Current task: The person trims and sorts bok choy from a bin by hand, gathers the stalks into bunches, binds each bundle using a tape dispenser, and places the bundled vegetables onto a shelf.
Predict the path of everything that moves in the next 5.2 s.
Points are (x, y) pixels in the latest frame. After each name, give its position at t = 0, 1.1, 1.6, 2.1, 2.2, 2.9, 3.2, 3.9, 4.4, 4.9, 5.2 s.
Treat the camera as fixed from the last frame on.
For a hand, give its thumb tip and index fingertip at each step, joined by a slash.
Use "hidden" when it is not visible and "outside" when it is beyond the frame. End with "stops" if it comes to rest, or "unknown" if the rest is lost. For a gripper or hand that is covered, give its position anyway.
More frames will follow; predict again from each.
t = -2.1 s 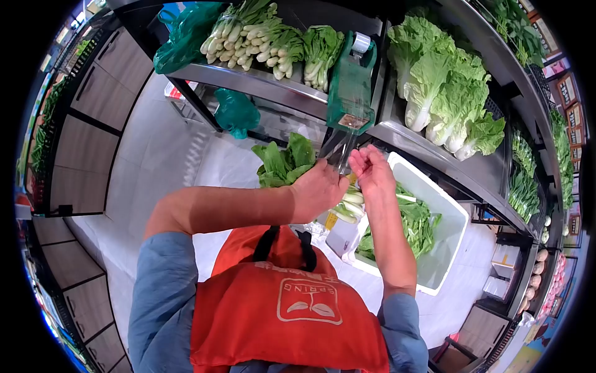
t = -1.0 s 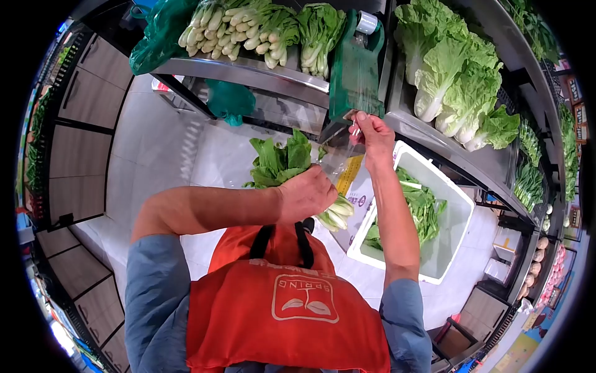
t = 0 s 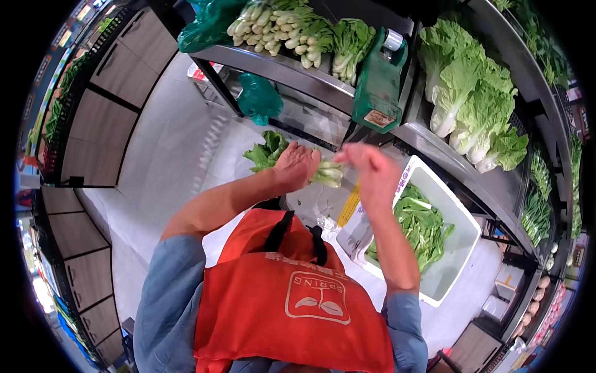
bok choy bunch: (287, 160) (349, 236) (435, 208) (384, 176) (374, 178) (336, 166) (335, 159) (401, 200) (369, 9) (344, 46) (344, 46)
left hand: (307, 172)/(310, 161) (373, 242)/(402, 246) (430, 266)/(431, 285) (384, 267)/(381, 228) (375, 261)/(373, 227) (333, 214)/(335, 209) (339, 210)/(326, 189) (339, 226)/(340, 211) (304, 174)/(304, 174) (288, 164)/(291, 164) (307, 189)/(312, 191)
right hand: (350, 148)/(345, 149) (441, 276)/(438, 271) (443, 214)/(434, 211) (398, 199)/(383, 188) (392, 197)/(377, 187) (375, 209)/(365, 209) (362, 209)/(353, 206) (408, 226)/(391, 212) (356, 10)/(361, 20) (345, 39)/(354, 45) (445, 192)/(439, 192)

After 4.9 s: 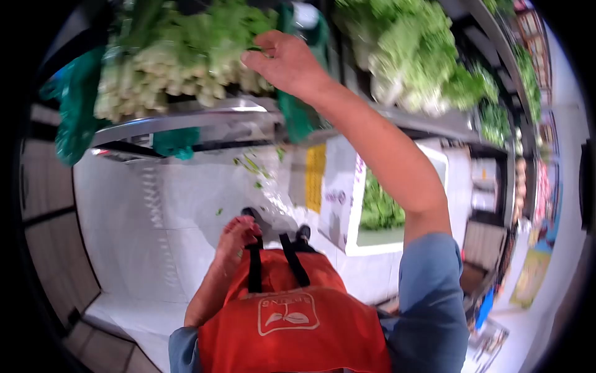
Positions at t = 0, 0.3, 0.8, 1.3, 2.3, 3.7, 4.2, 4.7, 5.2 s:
bok choy bunch: hidden hidden hidden hidden hidden (359, 180) (398, 196) (406, 210) (407, 213)
left hand: (248, 222)/(251, 220) (279, 230)/(284, 227) (382, 221)/(386, 215) (381, 216)/(384, 213) (378, 215)/(381, 213) (376, 217)/(379, 214) (380, 215)/(384, 211) (405, 205)/(402, 201) (408, 206)/(403, 207)
right hand: (248, 57)/(262, 55) (419, 174)/(412, 174) (399, 231)/(397, 229) (360, 185)/(368, 172) (379, 193)/(377, 191) (359, 183)/(356, 176) (412, 194)/(405, 184) (410, 206)/(404, 203) (409, 206)/(403, 203)

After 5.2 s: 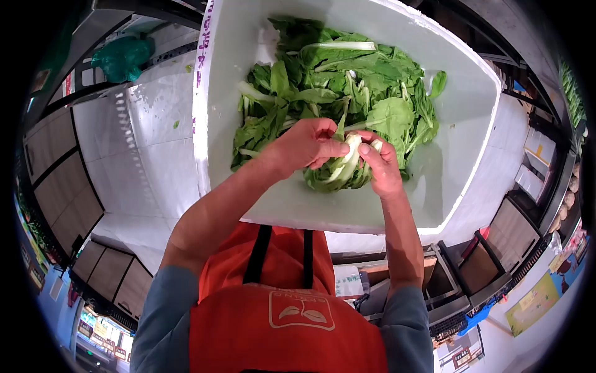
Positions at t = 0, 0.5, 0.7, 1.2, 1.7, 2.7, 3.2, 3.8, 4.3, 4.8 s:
bok choy bunch: (346, 162) (344, 161) (342, 166) (359, 162) (338, 156) (337, 180) (343, 187) (339, 178) (339, 179) (337, 207)
left hand: (347, 148)/(336, 146) (349, 151)/(336, 153) (343, 155)/(330, 160) (313, 153)/(318, 141) (347, 192)/(350, 140) (341, 195)/(343, 182) (342, 201)/(346, 188) (343, 193)/(345, 177) (342, 192)/(343, 177) (337, 217)/(344, 205)
right hand: (359, 147)/(349, 136) (356, 147)/(348, 136) (350, 151)/(343, 140) (366, 147)/(361, 138) (347, 143)/(345, 138) (353, 136)/(350, 124) (374, 94)/(396, 88) (365, 81)/(390, 79) (428, 115)/(439, 113) (408, 126)/(420, 122)

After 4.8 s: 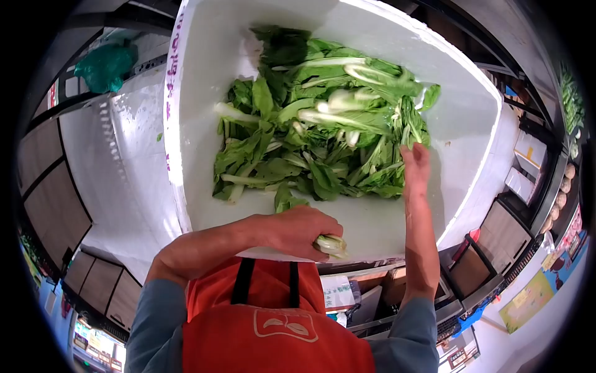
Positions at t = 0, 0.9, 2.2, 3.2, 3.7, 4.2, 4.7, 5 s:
bok choy bunch: (326, 243) (330, 226) (329, 238) (422, 282) hidden hidden hidden hidden
left hand: (325, 254)/(333, 242) (328, 241)/(333, 227) (327, 251)/(334, 234) (416, 312)/(415, 260) unknown
right hand: (402, 147)/(414, 142) (431, 118)/(434, 105) (316, 133)/(319, 120) (444, 283)/(466, 250) unknown

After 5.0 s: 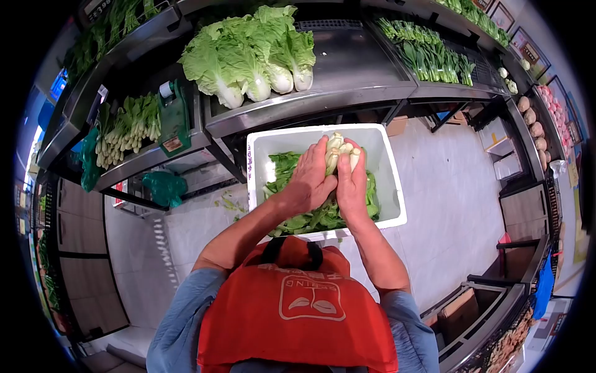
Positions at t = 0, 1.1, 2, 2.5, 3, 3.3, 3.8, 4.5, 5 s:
bok choy bunch: (338, 160) (340, 176) (295, 188) (292, 183) (292, 191) (294, 191) (296, 185) (297, 184) (291, 181)
single bok choy stalk: hidden hidden (319, 158) (325, 180) (351, 173) (350, 170) (306, 170) hidden hidden
left hand: (330, 176)/(324, 137) (344, 192)/(330, 148) (306, 200)/(302, 186) (299, 187)/(298, 181) (299, 199)/(297, 190) (302, 198)/(299, 189) (305, 196)/(299, 185) (303, 188)/(301, 179) (301, 188)/(294, 179)
right hand: (342, 154)/(347, 141) (345, 154)/(345, 150) (293, 192)/(293, 173) (330, 184)/(325, 176) (363, 155)/(361, 155) (357, 153)/(353, 153) (305, 176)/(305, 175) (304, 170)/(299, 173) (291, 181)/(295, 170)

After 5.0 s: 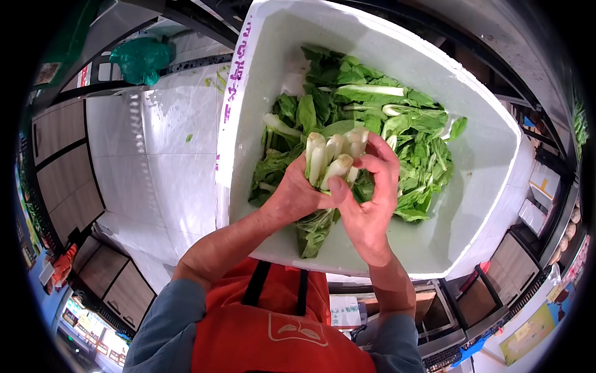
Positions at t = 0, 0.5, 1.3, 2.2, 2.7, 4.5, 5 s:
bok choy bunch: (330, 173) (337, 175) (318, 174) (340, 191) (343, 221) hidden hidden
single bok choy stalk: (408, 113) (408, 113) (408, 113) (402, 183) (386, 212) hidden hidden
left hand: (348, 200)/(340, 154) (348, 215)/(350, 157) (340, 195)/(327, 154) (350, 223)/(350, 171) (346, 259)/(354, 188) unknown
right hand: (331, 181)/(356, 157) (340, 182)/(360, 167) (387, 133)/(379, 125) (422, 181)/(423, 161) (384, 238)/(397, 195) unknown

